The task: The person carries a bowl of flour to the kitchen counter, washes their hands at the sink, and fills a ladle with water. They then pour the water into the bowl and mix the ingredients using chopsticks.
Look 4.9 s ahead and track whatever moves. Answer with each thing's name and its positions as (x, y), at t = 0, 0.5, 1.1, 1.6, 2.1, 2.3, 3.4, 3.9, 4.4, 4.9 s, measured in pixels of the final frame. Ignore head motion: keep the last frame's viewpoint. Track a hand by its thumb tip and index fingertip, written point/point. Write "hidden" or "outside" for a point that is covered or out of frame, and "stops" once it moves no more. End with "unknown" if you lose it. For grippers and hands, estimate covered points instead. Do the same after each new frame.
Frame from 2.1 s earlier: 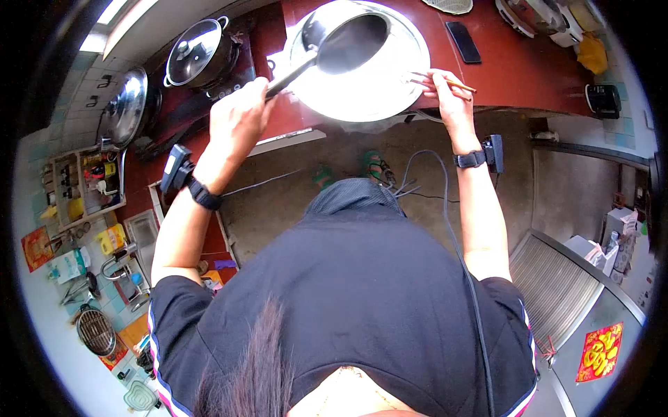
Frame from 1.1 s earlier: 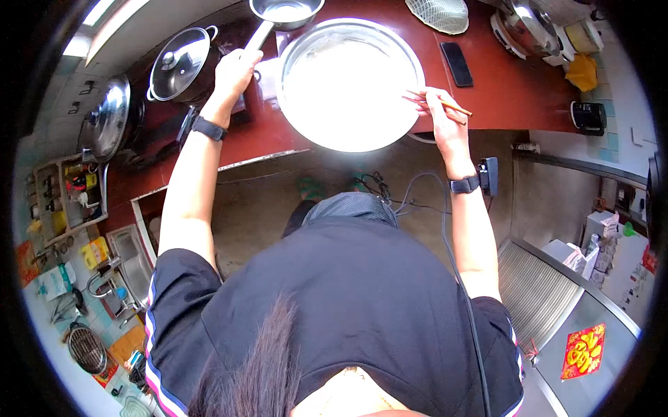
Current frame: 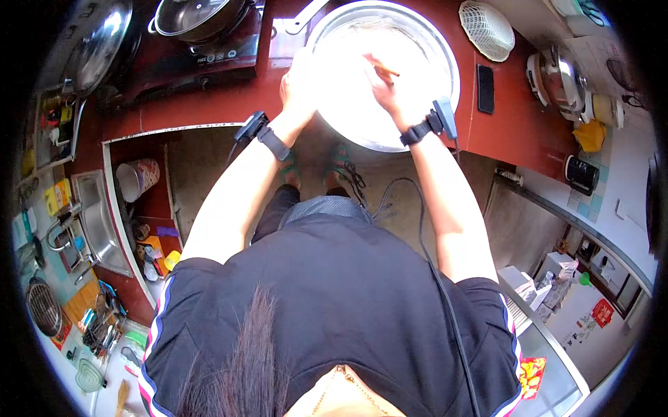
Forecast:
pair of wooden chopsticks: (376, 66) (381, 69) (371, 58) (375, 44) (435, 55) (388, 42) (355, 86) (352, 86) (361, 65) (450, 48)
left hand: (317, 60)/(310, 55) (311, 53)/(306, 47) stops
right hand: (365, 71)/(371, 63) (375, 75)/(374, 67) (366, 60)/(363, 53) (371, 40)/(367, 35) (431, 49)/(423, 47) (380, 41)/(375, 35) (357, 87)/(349, 73) (354, 81)/(346, 73) (353, 56)/(347, 50) (451, 45)/(442, 44)

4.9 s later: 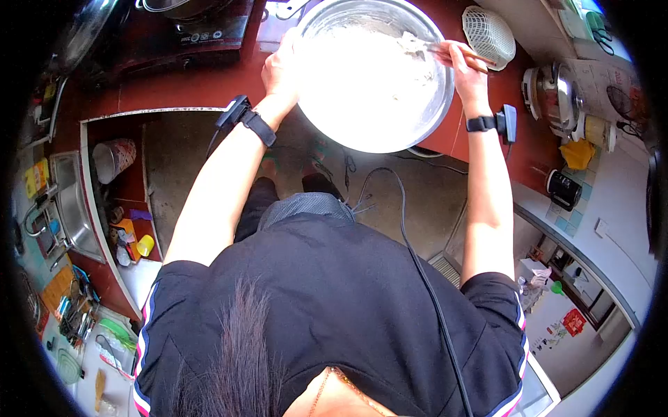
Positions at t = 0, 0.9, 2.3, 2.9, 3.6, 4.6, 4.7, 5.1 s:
pair of wooden chopsticks: (451, 52) (412, 78) (416, 48) (409, 122) (428, 57) (434, 115) (417, 112) (433, 69)
right hand: (453, 49)/(443, 47) (400, 75)/(399, 68) (399, 43)/(391, 36) (381, 116)/(373, 108) (416, 53)/(411, 46) (421, 107)/(418, 104) (407, 104)/(402, 100) (428, 58)/(420, 56)

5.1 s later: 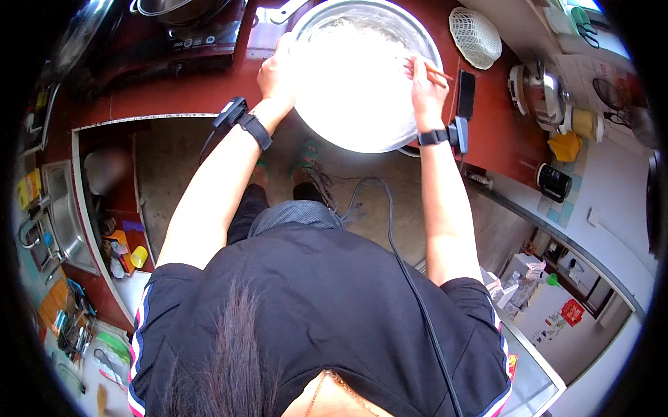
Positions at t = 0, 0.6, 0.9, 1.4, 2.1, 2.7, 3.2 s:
pair of wooden chopsticks: (424, 69) (373, 110) (407, 71) (424, 125) (398, 104) (377, 89) (430, 108)
left hand: (295, 44)/(290, 40) (297, 43)/(290, 38) (296, 43)/(290, 38) (296, 45)/(290, 40) (298, 45)/(290, 38) (298, 43)/(290, 38) (293, 29)/(264, 22)
right hand: (418, 59)/(411, 57) (358, 97)/(355, 85) (393, 67)/(389, 57) (414, 116)/(408, 116) (388, 99)/(381, 96) (361, 87)/(360, 71) (422, 102)/(416, 99)

